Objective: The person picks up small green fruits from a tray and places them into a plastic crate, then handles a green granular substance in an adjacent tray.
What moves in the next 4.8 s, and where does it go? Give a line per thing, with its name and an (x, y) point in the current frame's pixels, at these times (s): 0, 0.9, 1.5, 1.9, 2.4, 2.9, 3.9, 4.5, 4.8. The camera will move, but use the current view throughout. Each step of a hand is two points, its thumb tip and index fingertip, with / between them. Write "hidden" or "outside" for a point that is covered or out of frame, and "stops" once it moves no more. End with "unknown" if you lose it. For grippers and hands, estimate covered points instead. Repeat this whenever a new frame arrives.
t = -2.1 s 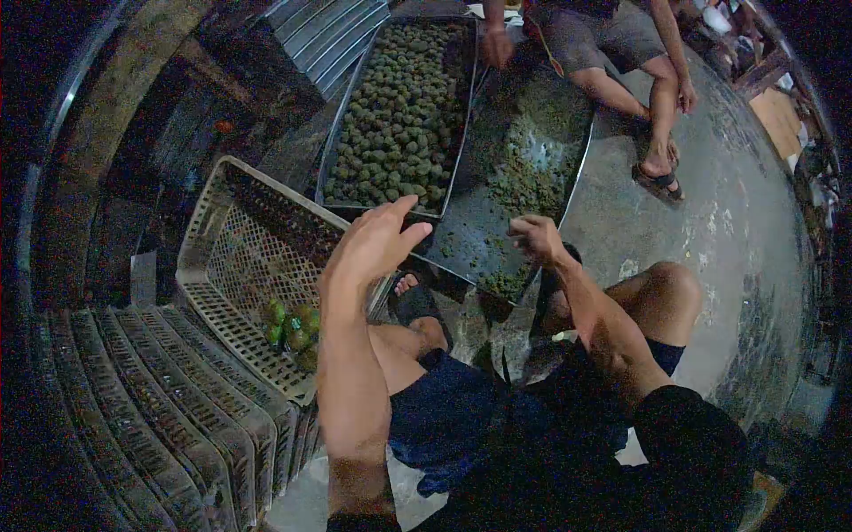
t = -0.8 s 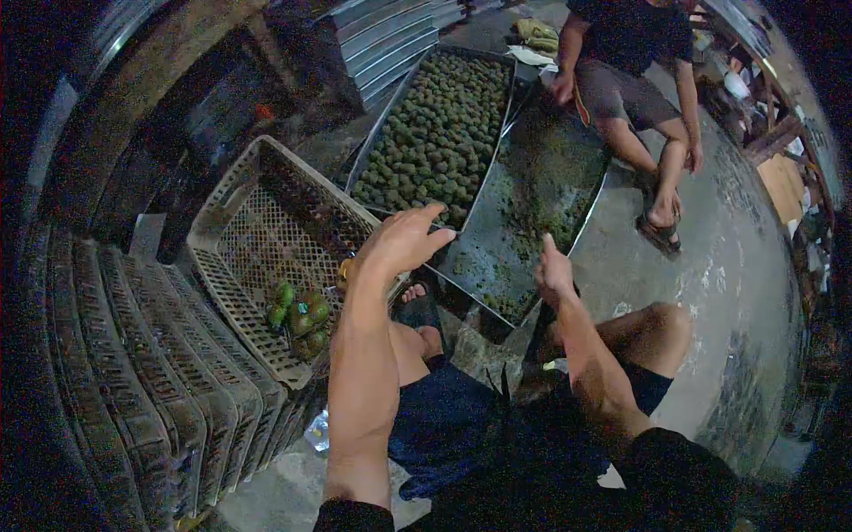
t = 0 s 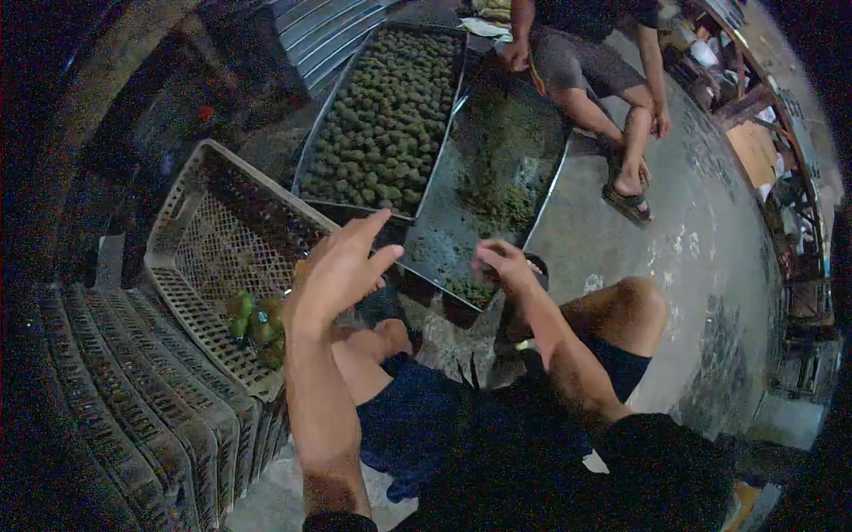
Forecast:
green paste ball: hidden hidden (497, 269) (487, 279) (496, 240) (502, 251) (498, 261) (501, 263) (500, 254)
left hand: (398, 251)/(383, 215) (390, 241)/(381, 206) (398, 239)/(391, 204) (395, 235)/(388, 203) (414, 233)/(403, 212) (403, 245)/(393, 216) (415, 227)/(403, 201) (407, 229)/(395, 203) (385, 218)/(372, 200)
right hand: (484, 240)/(482, 255) (454, 294)/(441, 286) (492, 265)/(493, 265) (482, 277)/(486, 276) (482, 233)/(488, 231) (484, 240)/(488, 238) (488, 253)/(495, 255) (489, 252)/(501, 257) (492, 242)/(492, 251)

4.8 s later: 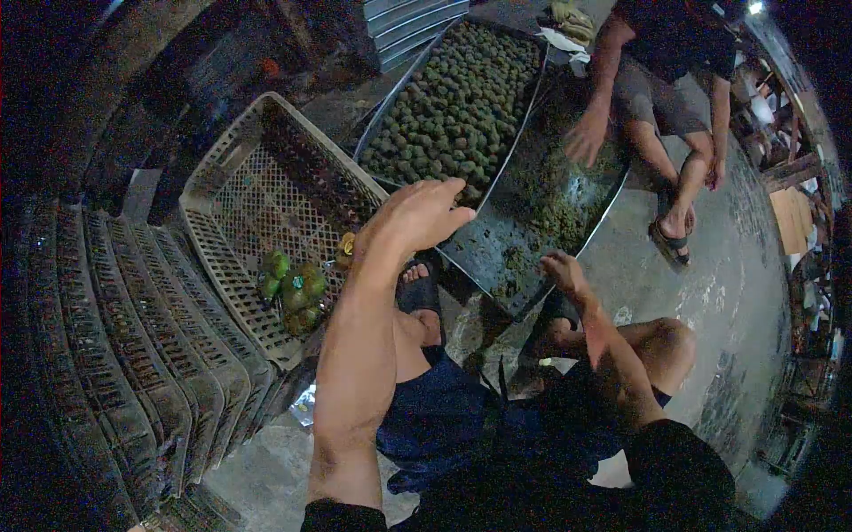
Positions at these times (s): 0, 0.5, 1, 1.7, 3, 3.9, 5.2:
green paste ball: (550, 269) (555, 270) (547, 271) (526, 264) hidden hidden hidden
green paste ball: hidden hidden hidden hidden (483, 238) (519, 259) (553, 277)
left hand: (467, 211)/(454, 189) (480, 216)/(466, 194) (482, 219)/(471, 189) (467, 212)/(455, 179) (449, 222)/(440, 192) (467, 238)/(461, 202) (496, 209)/(486, 175)
right hand: (544, 256)/(542, 264) (551, 250)/(548, 257) (550, 240)/(547, 264) (538, 248)/(529, 261) (483, 236)/(479, 229) (515, 251)/(518, 258) (565, 251)/(552, 265)

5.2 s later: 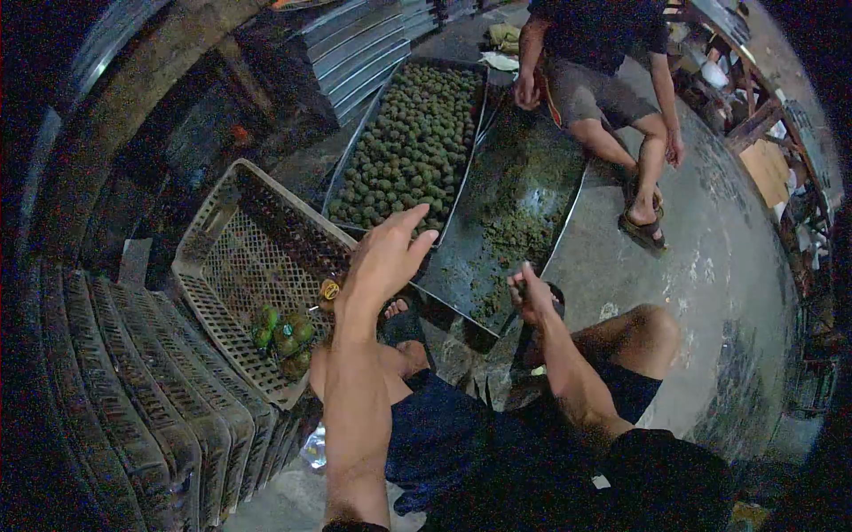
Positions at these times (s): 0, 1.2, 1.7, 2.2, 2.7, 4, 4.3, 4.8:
green paste ball: hidden hidden hidden (507, 308) (511, 278) hidden hidden hidden
left hand: (431, 233)/(420, 206) (394, 234)/(388, 202) (410, 246)/(407, 209) (437, 239)/(429, 210) (417, 255)/(413, 220) (428, 243)/(417, 228) (411, 240)/(404, 228) (343, 360)/(322, 337)
right hand: (525, 261)/(516, 276) (477, 290)/(478, 307) (531, 244)/(535, 235) (504, 308)/(503, 294) (508, 281)/(505, 273) (512, 257)/(510, 257) (529, 242)/(519, 242) (491, 236)/(481, 231)

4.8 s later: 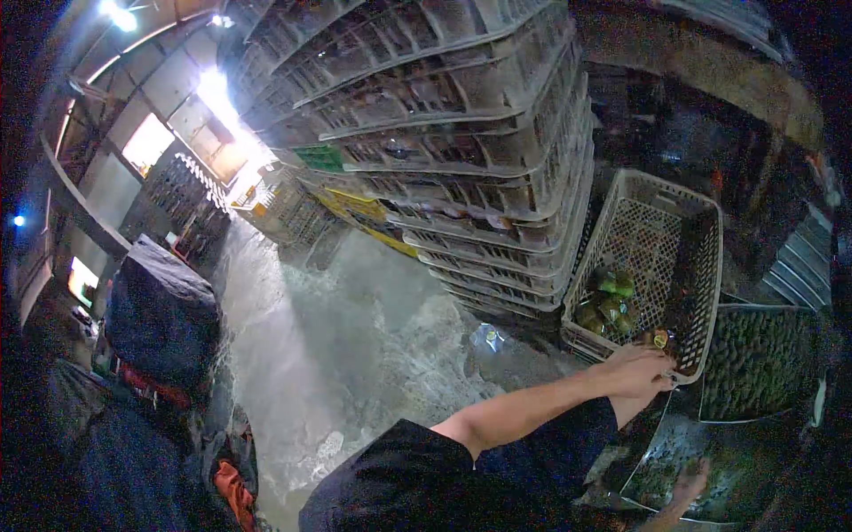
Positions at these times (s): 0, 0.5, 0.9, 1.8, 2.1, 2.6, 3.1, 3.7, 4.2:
green paste ball: hidden hidden hidden hidden hidden (698, 474) (671, 482) hidden hidden
left hand: (664, 387)/(671, 363) (674, 388)/(672, 373) (674, 391)/(670, 378) (676, 420)/(668, 411) (680, 412)/(677, 405) (678, 417)/(673, 408) (707, 394)/(710, 377) (732, 400)/(738, 383) (724, 402)/(736, 387)
right hand: (709, 462)/(711, 453) (710, 469)/(711, 459) (721, 474)/(713, 468) (720, 470)/(713, 461) (717, 478)/(711, 466) (716, 466)/(713, 455) (690, 479)/(680, 475) (689, 444)/(695, 441) (640, 485)/(652, 475)

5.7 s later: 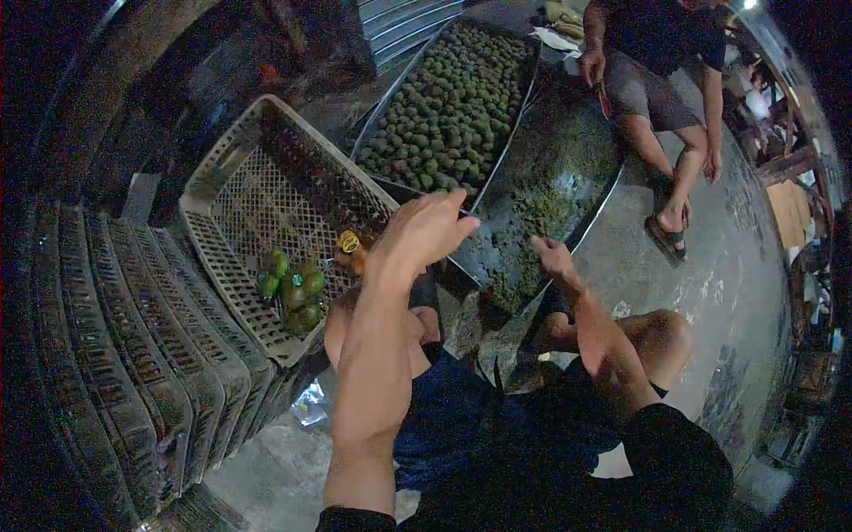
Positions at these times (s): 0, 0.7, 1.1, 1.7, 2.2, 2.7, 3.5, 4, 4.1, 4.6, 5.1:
green paste ball: hidden hidden hidden hidden hidden hidden hidden (529, 288) (532, 281) (539, 267) (541, 253)
left hand: (471, 221)/(457, 200) (478, 210)/(463, 189) (485, 215)/(468, 197) (486, 213)/(471, 188) (485, 218)/(471, 189) (456, 219)/(446, 194) (453, 225)/(450, 190) (464, 218)/(457, 184) (462, 216)/(453, 185) (467, 220)/(460, 187) (474, 211)/(464, 180)
right hand: (532, 241)/(537, 244) (550, 235)/(544, 246) (546, 234)/(542, 256) (544, 227)/(542, 242) (543, 225)/(539, 243) (514, 264)/(514, 276) (508, 311)/(506, 306) (530, 288)/(528, 285) (532, 275)/(530, 271) (537, 267)/(537, 259) (535, 254)/(537, 250)

